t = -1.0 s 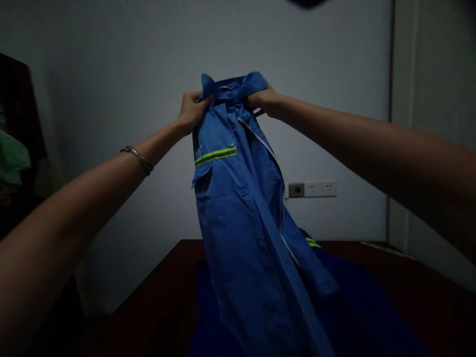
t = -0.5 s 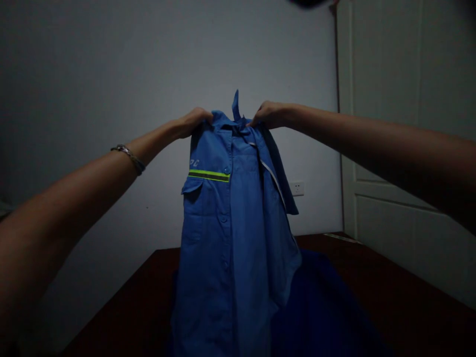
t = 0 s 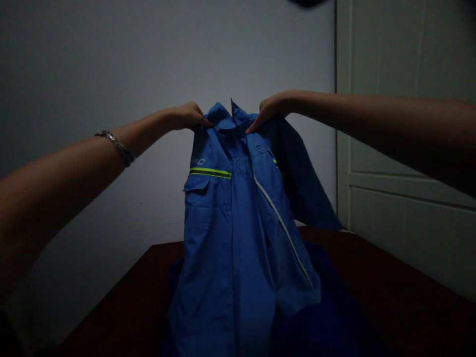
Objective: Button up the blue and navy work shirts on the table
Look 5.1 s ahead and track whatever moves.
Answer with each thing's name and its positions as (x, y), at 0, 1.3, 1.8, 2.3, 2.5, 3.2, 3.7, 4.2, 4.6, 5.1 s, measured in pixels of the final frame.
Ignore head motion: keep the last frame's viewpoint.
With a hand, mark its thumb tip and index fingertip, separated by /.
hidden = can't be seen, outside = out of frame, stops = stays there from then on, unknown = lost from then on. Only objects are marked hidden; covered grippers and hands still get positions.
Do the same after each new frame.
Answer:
blue work shirt with neon stripe: (242, 228) (249, 188) (241, 195) (234, 201) (230, 207) (224, 220) (224, 222) (224, 228) (223, 228) (224, 222)
left hand: (213, 119)/(208, 118) (208, 106)/(213, 109) unknown
right hand: (251, 126)/(258, 121) (271, 97)/(276, 102) unknown

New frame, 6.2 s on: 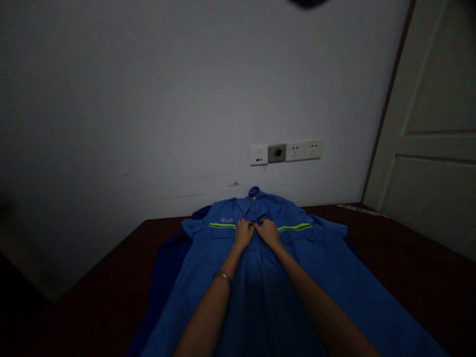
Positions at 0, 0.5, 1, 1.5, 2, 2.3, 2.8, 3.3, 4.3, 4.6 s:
right hand: (256, 224)/(259, 223) (260, 224)/(259, 219) (265, 219)/(261, 216) (261, 217)/(259, 213) (260, 219)/(258, 215) (257, 227)/(259, 227) (262, 223)/(261, 224) unknown

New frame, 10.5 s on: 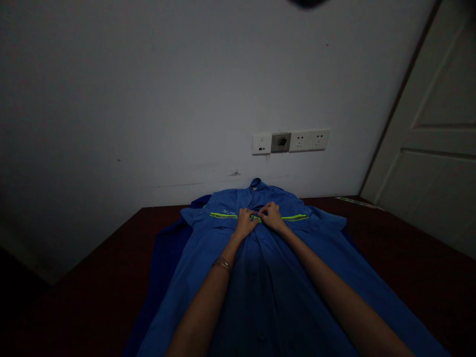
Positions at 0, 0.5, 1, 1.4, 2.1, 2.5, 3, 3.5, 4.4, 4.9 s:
left hand: (257, 219)/(257, 215) (259, 217)/(256, 213) (258, 217)/(258, 212) (256, 217)/(258, 213) (241, 211)/(246, 211) (220, 216)/(225, 217) (214, 218)/(219, 218) (212, 218)/(218, 219) (223, 224)/(227, 226) (227, 228)/(228, 228)
right hand: (260, 214)/(259, 214) (260, 212)/(259, 212) (261, 213)/(260, 216) (260, 214)/(259, 214) (263, 204)/(261, 204) (251, 210)/(249, 211) (229, 227)/(225, 224) (229, 226)/(227, 226) (235, 216)/(232, 217) (233, 217)/(231, 219)

